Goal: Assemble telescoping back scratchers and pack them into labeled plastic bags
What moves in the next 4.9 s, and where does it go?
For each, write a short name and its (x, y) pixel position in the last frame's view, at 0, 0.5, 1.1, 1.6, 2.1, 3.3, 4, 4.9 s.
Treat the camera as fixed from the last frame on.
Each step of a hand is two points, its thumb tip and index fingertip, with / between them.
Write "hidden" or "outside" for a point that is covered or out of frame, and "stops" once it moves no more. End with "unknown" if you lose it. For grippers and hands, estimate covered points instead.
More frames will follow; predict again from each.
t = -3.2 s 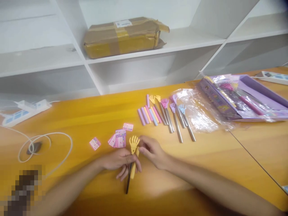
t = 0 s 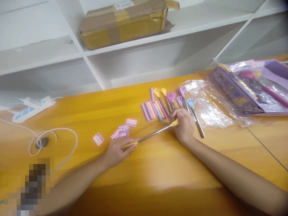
yellow-claw telescoping back scratcher: (158, 132) (149, 138) (144, 143) (143, 143) (141, 145) (179, 129) (178, 124) (185, 122)
yellow handle sleeve: (129, 145) (130, 145) (129, 147) (130, 147) hidden hidden (103, 120) (98, 121)
left hand: (135, 146)/(138, 141) (135, 146)/(138, 141) (136, 148)/(139, 143) (136, 148)/(139, 143) (137, 147)/(136, 144) (108, 128)/(106, 131) (107, 121)/(105, 119) (101, 121)/(103, 118)
right hand: (177, 111)/(171, 117) (168, 124)/(160, 129) (153, 140)/(150, 135) (151, 142)/(148, 134) (149, 141)/(144, 138) (259, 126)/(249, 125) (247, 128)/(247, 126) unknown

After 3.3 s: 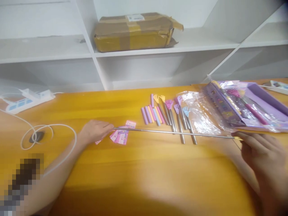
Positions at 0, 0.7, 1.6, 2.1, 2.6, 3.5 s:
yellow-claw telescoping back scratcher: (176, 133) (175, 129) (183, 126) (140, 143) (141, 148) (140, 153)
yellow handle sleeve: hidden (104, 118) (101, 118) (132, 142) (134, 147) hidden
left hand: (109, 127)/(106, 130) (108, 120)/(106, 118) (104, 119)/(105, 116) (131, 143)/(132, 143) (134, 148)/(134, 144) (137, 154)/(130, 156)
right hand: (243, 137)/(235, 135) (233, 138)/(234, 137) unknown

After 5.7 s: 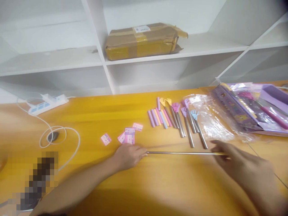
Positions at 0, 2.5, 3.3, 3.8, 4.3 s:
yellow-claw telescoping back scratcher: (184, 153) (212, 167) (192, 157) (147, 155) (144, 150)
left hand: (145, 154)/(142, 153) (143, 158)/(137, 158) (143, 155)/(137, 157) (144, 155)/(138, 158) (141, 152)/(136, 154)

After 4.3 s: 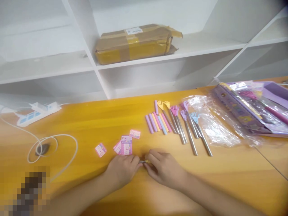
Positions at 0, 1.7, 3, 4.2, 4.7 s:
yellow-claw telescoping back scratcher: (143, 161) (143, 161) hidden (151, 158) (151, 168)
clear plastic sleeve bag: hidden (237, 139) (154, 201) (128, 159) (130, 160)
right hand: (148, 162)/(149, 164) (236, 131)/(243, 132) (160, 174)/(151, 174) (160, 157)/(154, 145) (160, 163)/(156, 165)

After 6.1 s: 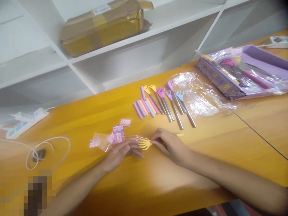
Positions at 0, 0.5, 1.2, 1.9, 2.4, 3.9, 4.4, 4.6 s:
yellow-claw telescoping back scratcher: (155, 142) (155, 142) (152, 143) (142, 142) (133, 144) (126, 144) (127, 141) (128, 140)
yellow handle sleeve: (176, 136) (176, 136) (174, 139) (155, 142) (146, 146) (136, 158) (134, 155) (136, 155)
clear plastic sleeve bag: (121, 143) (120, 144) (120, 145) (111, 141) (113, 140) (128, 151) stops
left hand: (129, 147)/(139, 143) (129, 147)/(139, 147) (133, 149)/(144, 151) (131, 146)/(129, 144) (133, 147)/(131, 148) (148, 183)/(148, 175) (141, 187)/(142, 184) (135, 166)/(144, 174)
right hand: (153, 140)/(154, 141) (152, 141)/(152, 142) (149, 142)/(153, 142) (155, 144)/(155, 146) (147, 149)/(139, 142) (149, 176)/(149, 173) (156, 173)/(144, 171) (153, 180)/(144, 172)

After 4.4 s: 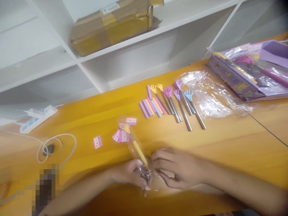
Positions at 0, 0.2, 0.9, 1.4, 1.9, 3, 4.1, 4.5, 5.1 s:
yellow-claw telescoping back scratcher: (133, 140) (134, 139) (128, 135) (125, 134) (126, 135) (128, 137) (132, 140) stops
yellow handle sleeve: (140, 154) (142, 154) (137, 149) (135, 146) (135, 147) (138, 150) (140, 151) stops
clear plastic sleeve bag: (135, 150) (135, 149) (131, 142) (128, 140) (128, 140) (128, 137) stops
left hand: (147, 187)/(148, 184) (142, 165)/(150, 174) (137, 150)/(142, 146) (137, 147)/(138, 144) (137, 147)/(139, 143) (144, 154)/(145, 151) (144, 154)/(151, 155) (144, 154)/(152, 151) (151, 169)/(150, 157)
right hand: (162, 174)/(151, 171) (160, 180)/(150, 172) (158, 174)/(154, 173) (159, 165)/(155, 165) (159, 167)/(155, 166) (158, 169)/(150, 168) (151, 170)/(146, 168) (149, 168)/(147, 159) (148, 165)/(145, 149)

